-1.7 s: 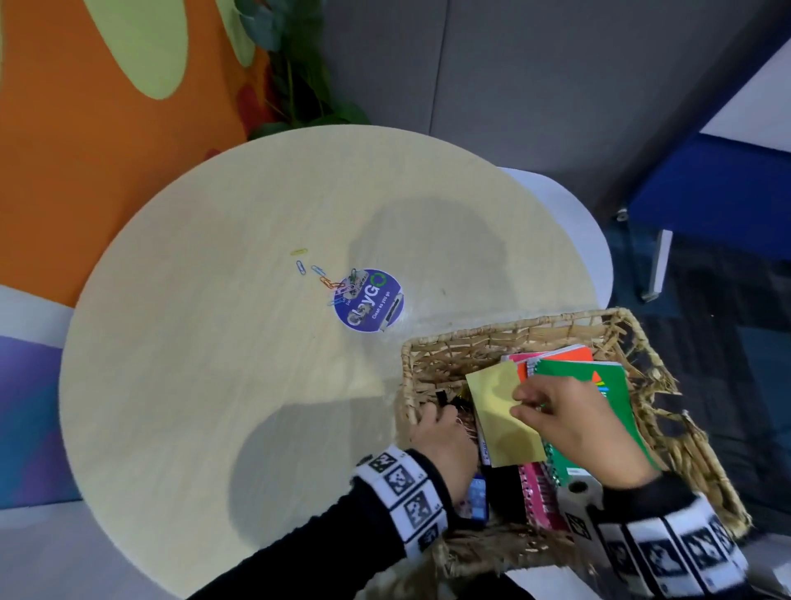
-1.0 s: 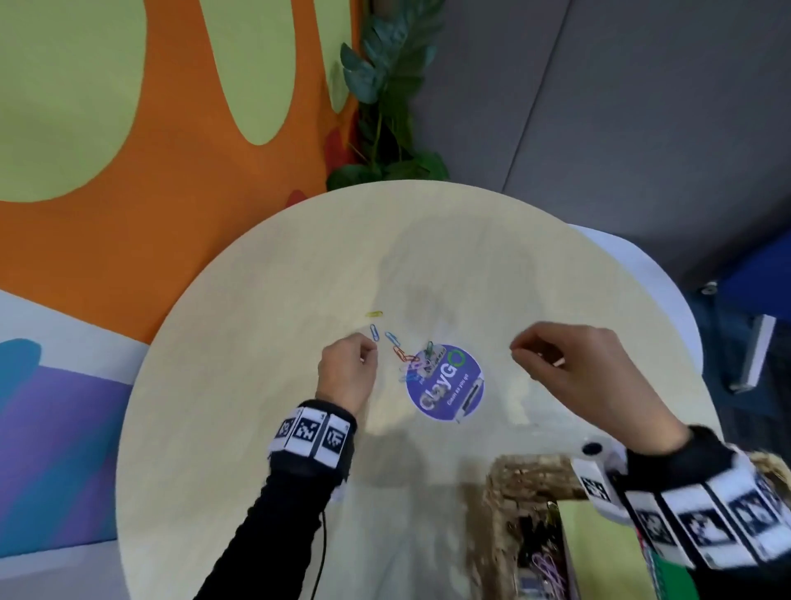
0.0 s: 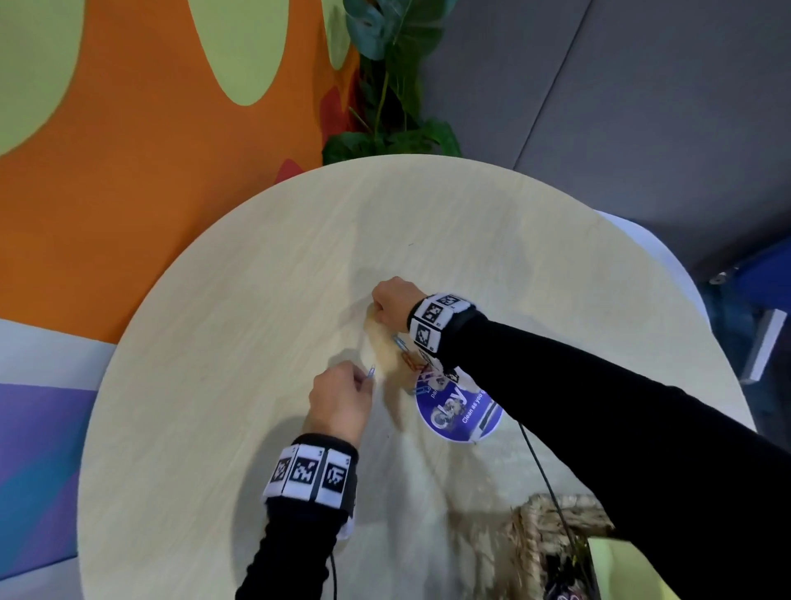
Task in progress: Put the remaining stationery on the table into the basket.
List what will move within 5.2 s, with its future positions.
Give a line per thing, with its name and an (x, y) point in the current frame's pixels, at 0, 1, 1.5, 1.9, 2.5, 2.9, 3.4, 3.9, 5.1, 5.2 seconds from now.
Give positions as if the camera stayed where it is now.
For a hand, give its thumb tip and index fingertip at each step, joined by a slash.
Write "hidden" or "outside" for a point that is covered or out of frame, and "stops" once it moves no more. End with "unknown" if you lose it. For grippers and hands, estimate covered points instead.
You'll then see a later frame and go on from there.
dark blue paper clip: (371, 372) outside hidden hidden hidden hidden hidden hidden hidden hidden
teal blue paper clip: (415, 393) (415, 393) (415, 393) (415, 393) hidden hidden hidden (455, 484) hidden hidden
left hand: (368, 377)/(368, 383) outside outside outside (417, 400)/(417, 393) (415, 397)/(412, 388) (409, 415)/(411, 402) (446, 483)/(455, 481) outside (568, 558)/(568, 538)
right hand: (383, 305)/(386, 305) outside outside outside (540, 363)/(535, 370) (438, 376)/(439, 376) (429, 363)/(422, 363) (559, 540)/(555, 544) outside (626, 584)/outside

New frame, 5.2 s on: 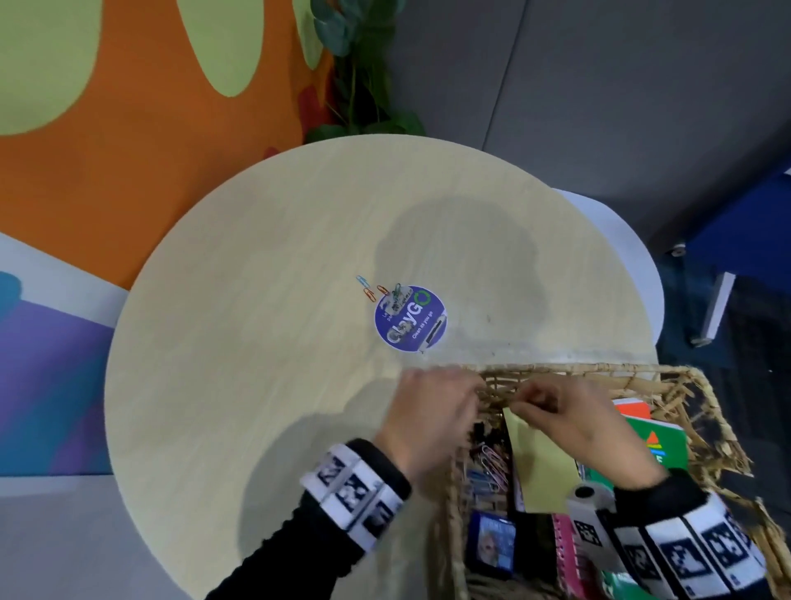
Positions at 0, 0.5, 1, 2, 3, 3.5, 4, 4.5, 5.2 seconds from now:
light blue paper clip: (363, 282) (363, 282) (364, 282) (396, 295) hidden hidden hidden hidden hidden
left hand: (465, 388)/(472, 384) (349, 279)/(352, 279) (354, 278)/(360, 279) (393, 299)/(395, 293) (506, 465)/(498, 471) (365, 300)/(369, 293) (371, 297)/(368, 295) (371, 319)/(373, 323) (409, 419)/(402, 422)
right hand: (507, 403)/(511, 410) (398, 279)/(398, 280) (380, 284)/(384, 277) (508, 449)/(506, 452) (552, 469)/(571, 483) (457, 271)/(455, 274) (398, 284)/(395, 285) (400, 284)/(398, 284) (430, 298)/(425, 281)

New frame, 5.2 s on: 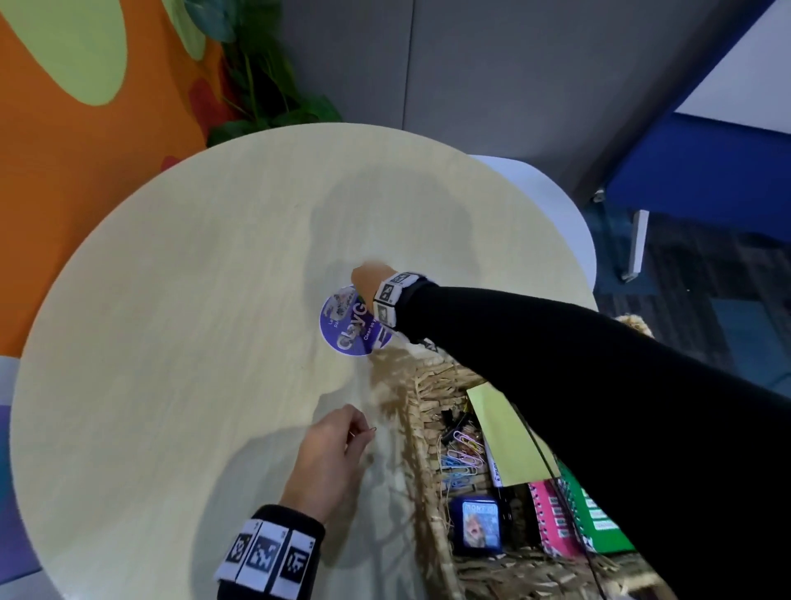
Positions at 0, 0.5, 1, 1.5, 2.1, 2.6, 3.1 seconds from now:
woven wicker basket: (525, 476) (525, 476) (525, 476) (525, 476) (555, 454) (420, 365) (143, 324)
left hand: (374, 429)/(367, 435) (436, 422)/(443, 426) (455, 493)/(471, 485) (479, 492)/(496, 445) (453, 485)/(429, 455) (271, 488)/(247, 448) (38, 467)/(21, 461)
right hand: (372, 296)/(365, 279) (482, 425)/(477, 416) (513, 439)/(506, 431) (670, 502)/(666, 491) (707, 521)/(709, 516) (573, 339)/(573, 345) (275, 231)/(274, 226)

